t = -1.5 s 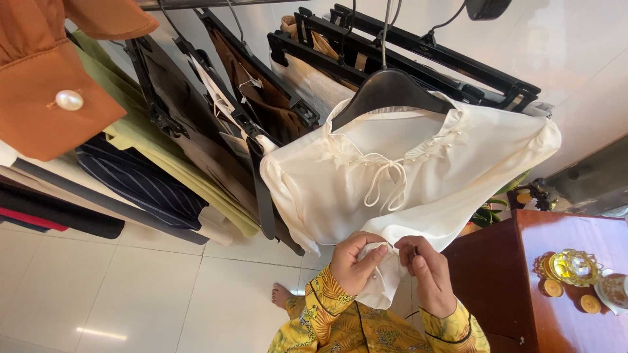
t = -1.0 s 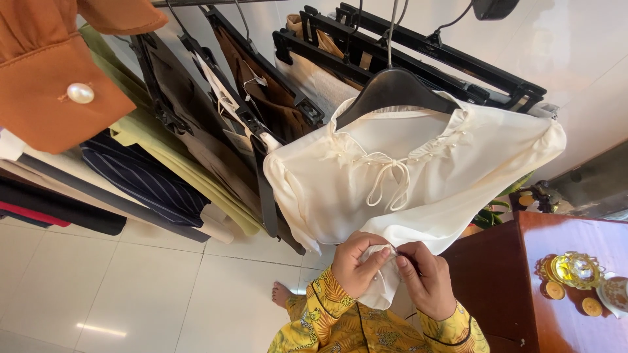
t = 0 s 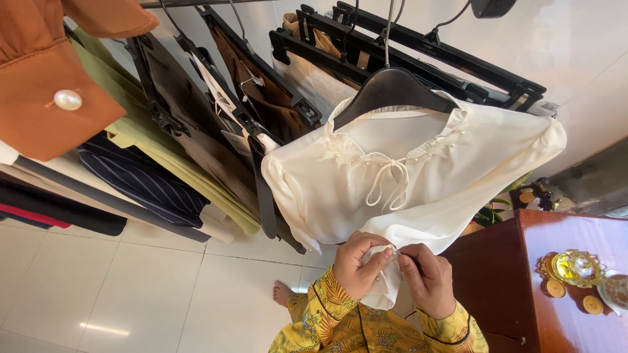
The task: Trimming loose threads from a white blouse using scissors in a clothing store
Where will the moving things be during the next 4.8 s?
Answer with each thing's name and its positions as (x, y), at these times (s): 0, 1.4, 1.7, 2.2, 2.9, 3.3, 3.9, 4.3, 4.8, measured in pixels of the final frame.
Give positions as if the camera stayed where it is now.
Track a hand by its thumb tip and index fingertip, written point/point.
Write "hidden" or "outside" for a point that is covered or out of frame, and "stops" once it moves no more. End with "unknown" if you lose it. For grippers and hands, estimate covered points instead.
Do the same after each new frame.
red-handled thread snips: (404, 257) (422, 266) (420, 263) (424, 259) (418, 265) (424, 266) (403, 260) stops
left hand: (389, 250)/(389, 247) (395, 263)/(389, 257) (395, 262)/(393, 257) (393, 262)/(396, 256) (390, 258)/(387, 256) (386, 255)/(386, 252) (387, 258)/(388, 253) stops

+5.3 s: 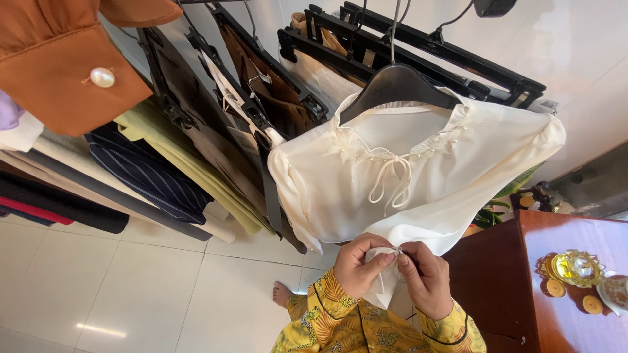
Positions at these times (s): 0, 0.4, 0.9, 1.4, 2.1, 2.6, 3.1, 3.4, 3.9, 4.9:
red-handled thread snips: (406, 255) (411, 259) (418, 264) (423, 255) (425, 258) (402, 282) (409, 278) (415, 275) (411, 274) (429, 233)
left hand: (394, 254)/(393, 250) (391, 253)/(389, 249) (388, 245)/(388, 250) (392, 244)/(396, 243) (385, 243)/(387, 236) (404, 264)/(406, 262) (334, 220)/(337, 221) (324, 209)/(307, 212) (349, 227)/(328, 229) (398, 262)/(390, 226)
right hand: (402, 257)/(400, 257) (424, 248)/(414, 250) (393, 253)/(402, 248) (404, 251)/(396, 250) (410, 254)/(404, 260) (383, 283)/(381, 288) (393, 280)/(392, 289) (399, 278)/(398, 286) (394, 275)/(395, 284) (411, 230)/(409, 232)

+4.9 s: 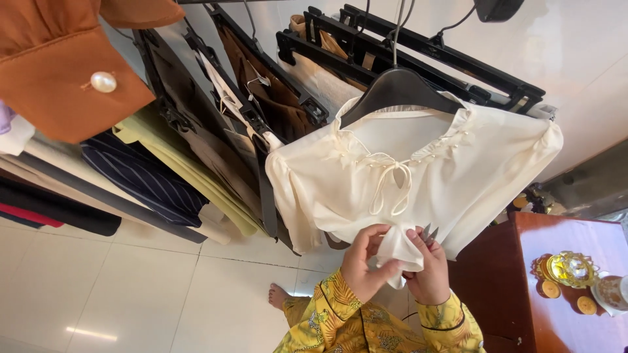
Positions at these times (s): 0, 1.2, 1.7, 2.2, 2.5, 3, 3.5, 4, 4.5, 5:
red-handled thread snips: (429, 236) (447, 244) (513, 236) (537, 246) (438, 261) (535, 234) (579, 253) (581, 257) (551, 251) (421, 281)
left hand: (399, 266)/(390, 230) (374, 235)/(375, 238) (368, 248)/(369, 251) (348, 241)/(350, 241) (399, 256)/(398, 257) (374, 263)/(370, 251) (336, 247)/(333, 250) (342, 251)/(343, 252) (357, 254)/(365, 252) (379, 251)/(381, 260)
right hand: (410, 234)/(409, 235) (431, 239)/(431, 249) (491, 232)/(491, 247) (514, 232)/(510, 240) (410, 261)/(410, 233) (506, 219)/(505, 229) (570, 228)/(560, 245) (572, 232)/(564, 247) (521, 232)/(523, 225) (388, 267)/(391, 256)

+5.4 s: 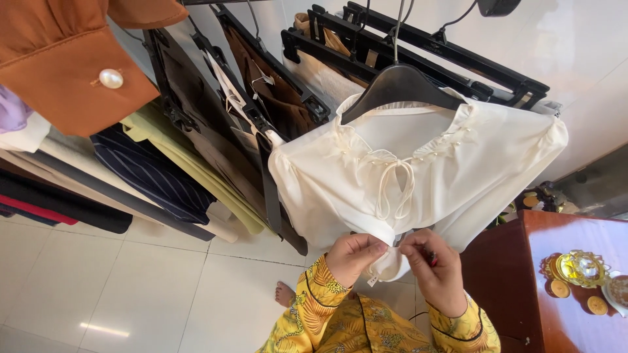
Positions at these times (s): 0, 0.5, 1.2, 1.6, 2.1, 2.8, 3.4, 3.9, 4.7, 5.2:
red-handled thread snips: (430, 258) (414, 255) (408, 257) (407, 256) (408, 256) (405, 254) (409, 256) (446, 256) (510, 244) (575, 213)
left hand: (384, 246)/(387, 254) (378, 242)/(384, 244) (382, 244)/(389, 247) (383, 246)/(390, 247) (383, 246)/(388, 249) (382, 246)/(387, 248) (384, 245)/(388, 250) (378, 239)/(381, 247) (354, 243)/(365, 237) (312, 218)/(319, 222)
right hand: (405, 248)/(403, 249) (405, 263)/(420, 245) (396, 261)/(413, 252) (396, 260)/(412, 254) (398, 259)/(414, 255) (396, 258)/(412, 256) (402, 260)/(417, 254) (428, 256)/(413, 233) (477, 233)/(477, 239) (551, 197)/(547, 212)

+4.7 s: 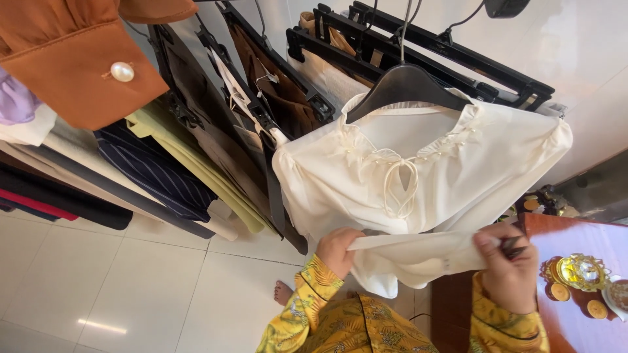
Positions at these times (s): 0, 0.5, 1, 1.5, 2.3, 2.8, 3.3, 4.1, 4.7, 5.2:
red-handled thread snips: (510, 247) (576, 217) (560, 224) (425, 249) (554, 222) (505, 217) (572, 229) (559, 237) (558, 247) (465, 235)
left hand: (354, 244)/(365, 237) (313, 218)/(320, 222) (323, 222)/(330, 226) (377, 250)/(385, 241) (330, 222)/(337, 221) (406, 249)/(401, 239) (370, 239)/(372, 237) (367, 247)/(372, 240) (327, 225)/(326, 215) (325, 222)/(316, 214)
right hand: (477, 235)/(477, 241) (552, 201)/(548, 215) (534, 207)/(528, 214) (399, 246)/(402, 251) (538, 206)/(527, 214) (485, 213)/(475, 210) (558, 211)/(538, 216) (533, 227)/(523, 225) (536, 227)/(514, 232) (464, 216)/(448, 215)

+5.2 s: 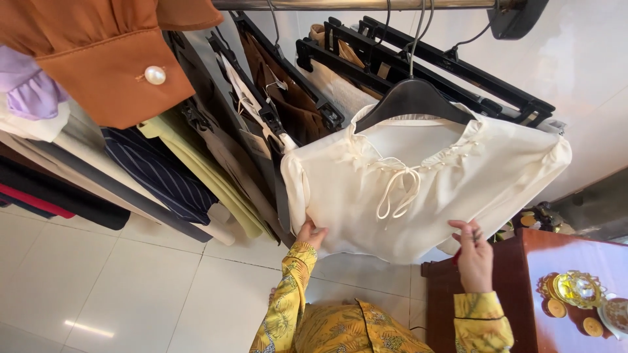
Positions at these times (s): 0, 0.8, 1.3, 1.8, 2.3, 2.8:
white blouse on black hanger: (417, 188) (422, 193) (422, 193) (422, 193) (410, 203) (428, 207)
red-handled thread snips: (467, 245) (516, 272) (406, 281) (290, 170) (315, 150) (285, 134)
left hand: (327, 227)/(318, 219) (303, 240)/(293, 235) (405, 291)/(408, 279) (308, 169)/(297, 175) (314, 152)/(306, 142) (284, 143)/(284, 119)
right hand: (467, 227)/(450, 225) (505, 255)/(499, 244) (410, 266)/(391, 243) (544, 175)/(580, 153) (532, 150)/(546, 136) (613, 173)/(598, 140)

